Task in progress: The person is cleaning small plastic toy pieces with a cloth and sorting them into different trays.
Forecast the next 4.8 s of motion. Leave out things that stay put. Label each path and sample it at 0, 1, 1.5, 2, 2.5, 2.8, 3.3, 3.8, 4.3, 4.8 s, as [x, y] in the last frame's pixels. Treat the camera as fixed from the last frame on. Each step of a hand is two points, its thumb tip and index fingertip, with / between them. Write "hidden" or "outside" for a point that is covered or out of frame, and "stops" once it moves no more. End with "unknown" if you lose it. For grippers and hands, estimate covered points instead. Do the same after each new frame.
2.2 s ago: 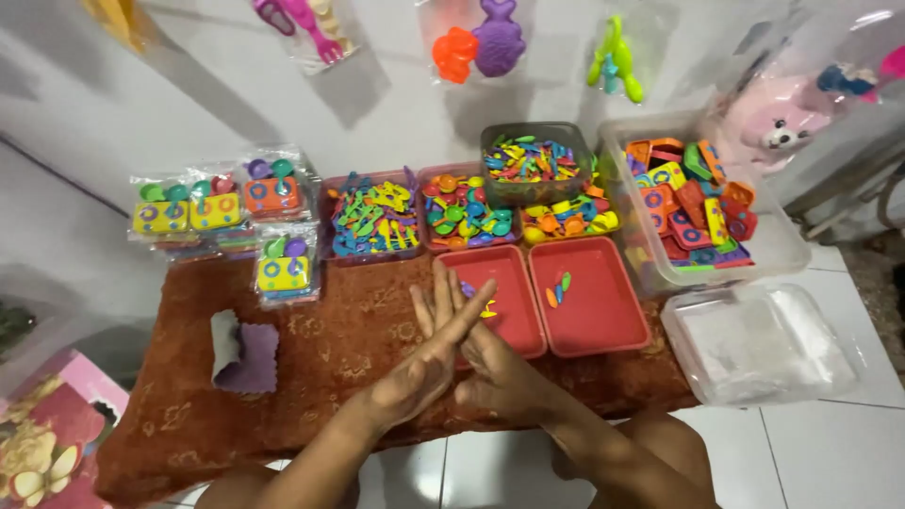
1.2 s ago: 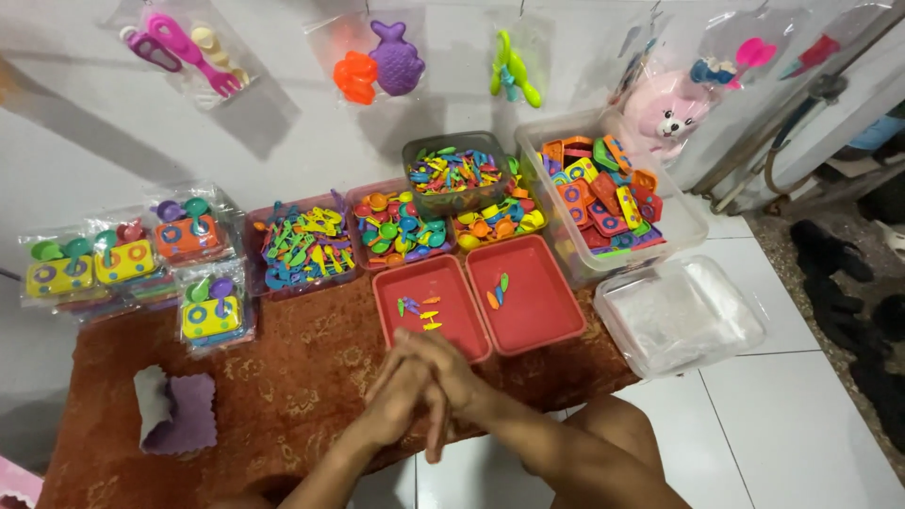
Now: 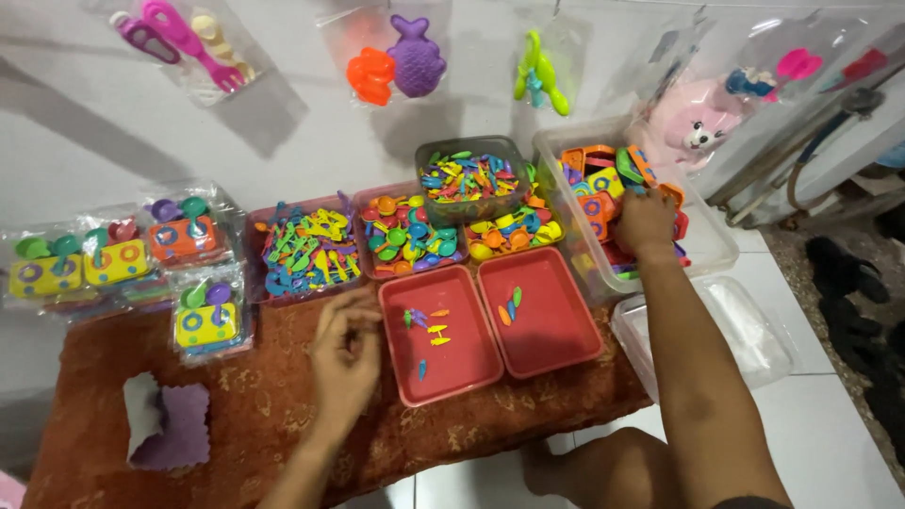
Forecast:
purple and grey cloth: [165, 423] [165, 423] [165, 423] [261, 383] [303, 287] [302, 297] [302, 295] [309, 299] [308, 309] [284, 321]
orange and yellow toy stove: hidden [367, 323] [148, 357] [160, 347] [299, 330] [317, 323] [300, 319] [317, 317] [313, 319] [310, 320]
left hand: [375, 330]/[383, 320] [320, 364]/[297, 330] [160, 365]/[147, 358] [166, 359]/[148, 347] [265, 313]/[291, 294] [288, 308]/[313, 289] [262, 305]/[304, 282] [281, 295]/[323, 283] [282, 301]/[306, 282] [277, 295]/[314, 278]
right hand: [618, 217]/[627, 203] [371, 319]/[371, 276] [261, 409]/[258, 401] [273, 367]/[278, 357] [311, 334]/[299, 298] [319, 349]/[314, 290] [308, 365]/[297, 308] [331, 329]/[314, 297] [304, 346]/[288, 313] [295, 353]/[278, 314]

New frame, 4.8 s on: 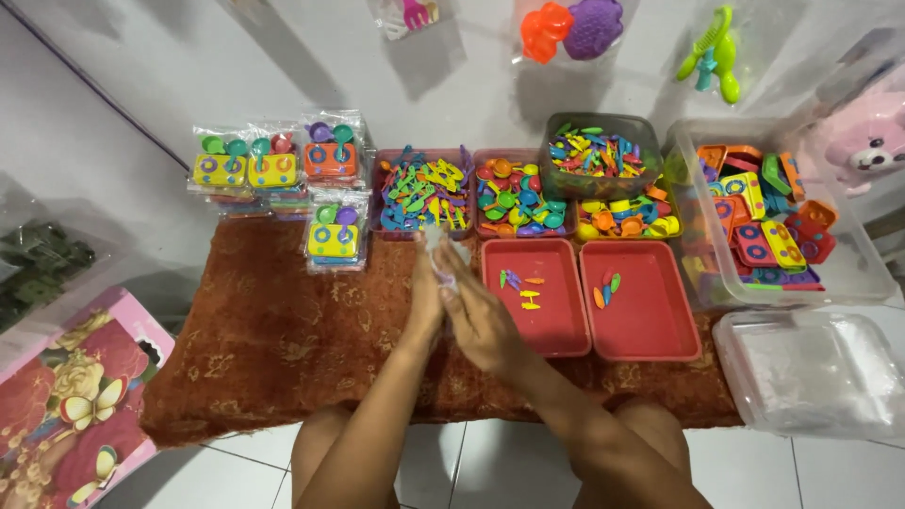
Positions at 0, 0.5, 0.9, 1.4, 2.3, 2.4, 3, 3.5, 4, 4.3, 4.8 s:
purple and grey cloth: [443, 254] [475, 254] [466, 248] [453, 260] [478, 270] [458, 269] [462, 273] [451, 270] [447, 262] [456, 269] [441, 254]
orange and yellow toy stove: [446, 263] [445, 263] [436, 261] [415, 253] [445, 270] [445, 270] [447, 267] [454, 274] [452, 271] [466, 280] [427, 262]
left hand: [423, 232]/[448, 226] [426, 236]/[466, 239] [414, 236]/[446, 243] [386, 234]/[432, 223] [430, 237]/[459, 240] [446, 243]/[461, 237] [427, 239]/[461, 238] [430, 241]/[465, 245] [438, 245]/[465, 247] [454, 251]/[476, 251] [399, 237]/[437, 232]
right hand: [442, 287]/[430, 249] [456, 272]/[447, 238] [451, 274]/[445, 238] [436, 296]/[426, 260] [450, 281]/[440, 244] [441, 300]/[425, 263] [460, 277]/[449, 243] [465, 276]/[449, 250] [461, 278]/[449, 256] [473, 264]/[460, 246] [451, 286]/[443, 255]

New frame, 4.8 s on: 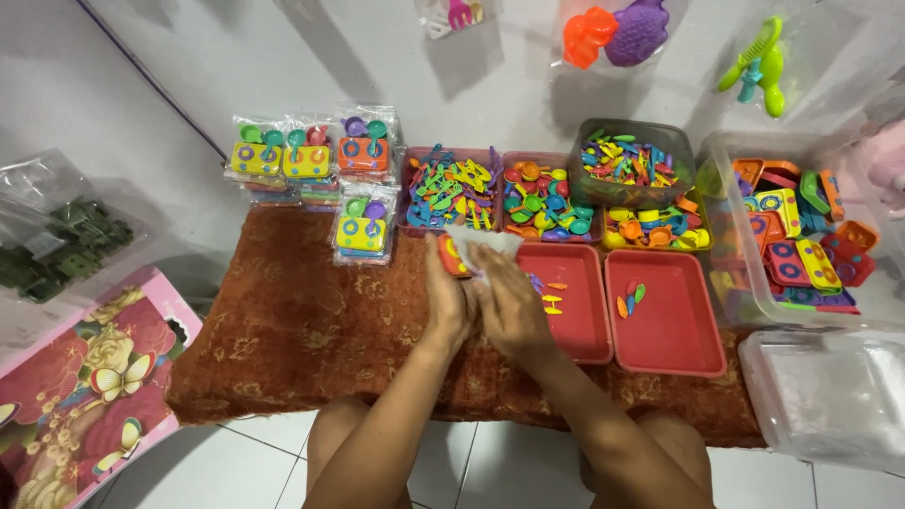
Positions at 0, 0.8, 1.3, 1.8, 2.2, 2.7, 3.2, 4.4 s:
purple and grey cloth: [482, 247] [488, 254] [476, 250] [483, 247] [503, 252] [476, 260] stops
orange and yellow toy stove: [451, 256] [489, 276] [450, 263] [455, 263] [483, 266] [462, 244] [451, 265] hidden
left hand: [425, 229]/[462, 227] [476, 238]/[497, 238] [428, 229]/[453, 218] [426, 243]/[446, 242] [460, 251]/[489, 237] [433, 237]/[464, 227] [439, 245]/[459, 246] [460, 229]/[493, 248]
right hand: [475, 282]/[469, 250] [505, 260]/[484, 252] [477, 283]/[465, 262] [482, 274]/[469, 251] [514, 253]/[499, 246] [464, 296]/[451, 271] [473, 292]/[465, 262] [485, 292]/[473, 268]

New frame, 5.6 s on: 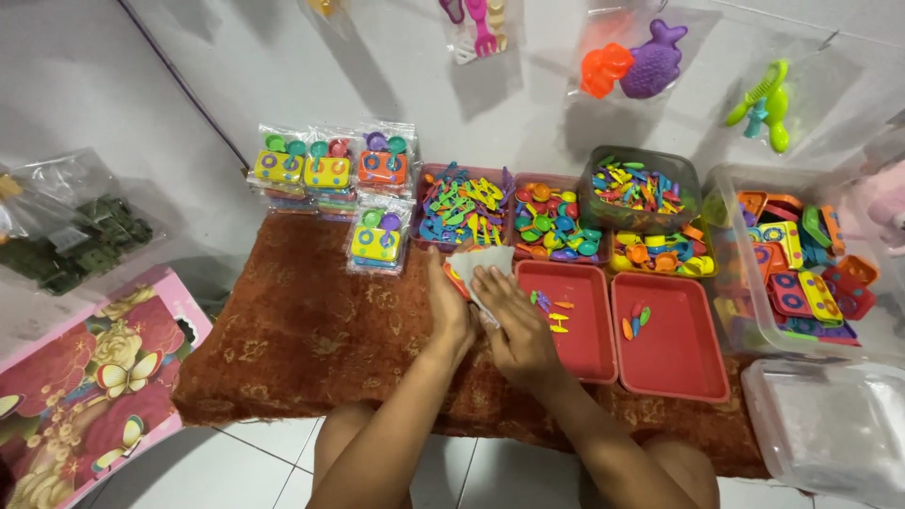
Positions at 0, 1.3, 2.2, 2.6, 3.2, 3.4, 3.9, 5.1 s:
purple and grey cloth: [482, 269] [505, 256] [500, 285] [492, 257] [481, 272] [478, 280] [486, 266] [527, 305]
orange and yellow toy stove: [455, 273] [491, 283] [484, 280] [480, 283] [467, 274] [472, 265] [469, 277] [496, 273]
left hand: [427, 248]/[470, 239] [478, 250]/[505, 282] [449, 248]/[490, 261] [456, 246]/[490, 257] [431, 246]/[478, 243] [440, 251]/[480, 248] [439, 254]/[474, 245] [477, 245]/[499, 251]
right hand: [483, 312]/[470, 282] [506, 292]/[492, 263] [509, 280]/[495, 255] [501, 287]/[483, 260] [490, 297]/[476, 281] [486, 303]/[470, 288] [489, 296]/[475, 272] [564, 255]/[549, 263]

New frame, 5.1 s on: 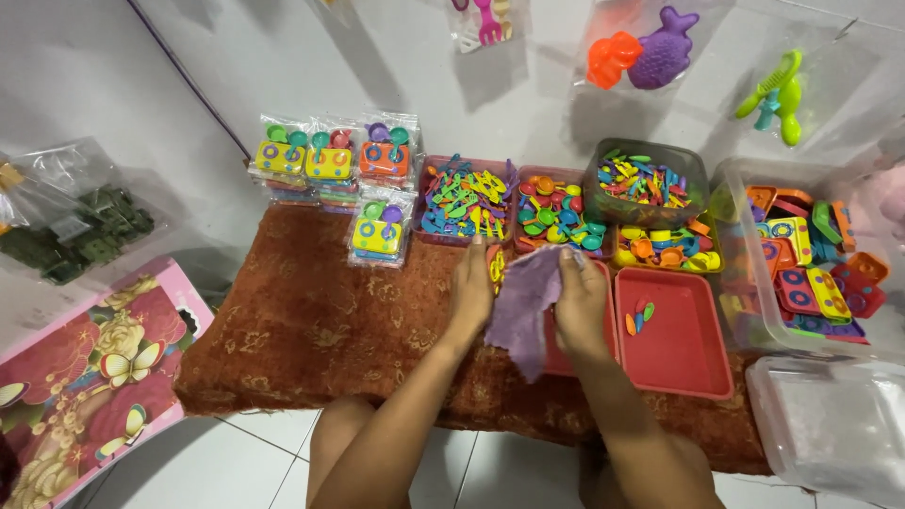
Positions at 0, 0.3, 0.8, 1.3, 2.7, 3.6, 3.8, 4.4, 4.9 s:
purple and grey cloth: [527, 300] [537, 290] [526, 302] [555, 318] [511, 276] [517, 299] [523, 297] [534, 298] [524, 270]
left hand: [478, 238]/[500, 245] [474, 236]/[514, 247] [505, 250]/[524, 247] [504, 260]/[513, 241] [512, 278]/[517, 260] [507, 260]/[505, 247] [494, 253]/[488, 239] [470, 243]/[494, 250] [506, 255]/[528, 266]
right hand: [566, 249]/[551, 257] [544, 252]/[554, 246] [509, 281]/[512, 275] [581, 259]/[578, 256] [516, 277]/[505, 250] [542, 263]/[530, 256] [545, 256]/[535, 258] [547, 266]/[559, 280] [532, 287]/[516, 259]

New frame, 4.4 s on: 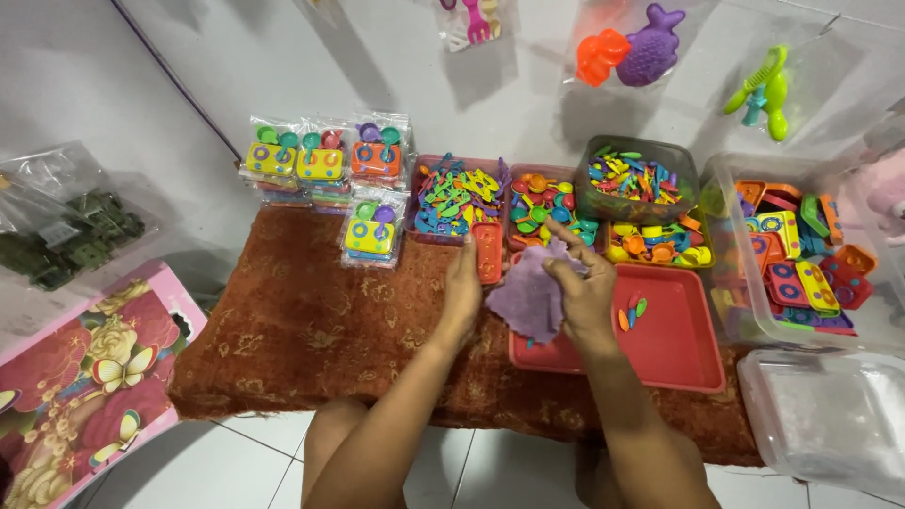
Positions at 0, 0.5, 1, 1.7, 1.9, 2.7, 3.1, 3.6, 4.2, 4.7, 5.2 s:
purple and grey cloth: [529, 294] [519, 267] [529, 298] [523, 278] [517, 276] [503, 285] [504, 284] [510, 279] [515, 290] [513, 272] [535, 286]
orange and yellow toy stove: [488, 253] [505, 274] [509, 270] [507, 285] [503, 287] [503, 265] [502, 262] [495, 281] [492, 271] [501, 290] [513, 297]
left hand: [465, 240]/[489, 247] [500, 252]/[523, 262] [508, 264]/[526, 266] [500, 251]/[517, 273] [495, 245]/[510, 269] [491, 248]/[506, 266] [487, 246]/[503, 260] [489, 247]/[507, 260] [482, 250]/[498, 239] [493, 257]/[508, 247] [512, 268]/[525, 252]
right hand: [541, 261]/[553, 275] [526, 283]/[511, 256] [524, 273]/[518, 255] [526, 285]/[509, 258] [521, 287]/[505, 259] [514, 301]/[492, 275] [522, 301]/[494, 276] [524, 295]/[500, 272] [524, 292]/[504, 261] [516, 291]/[503, 261] [531, 274]/[531, 251]

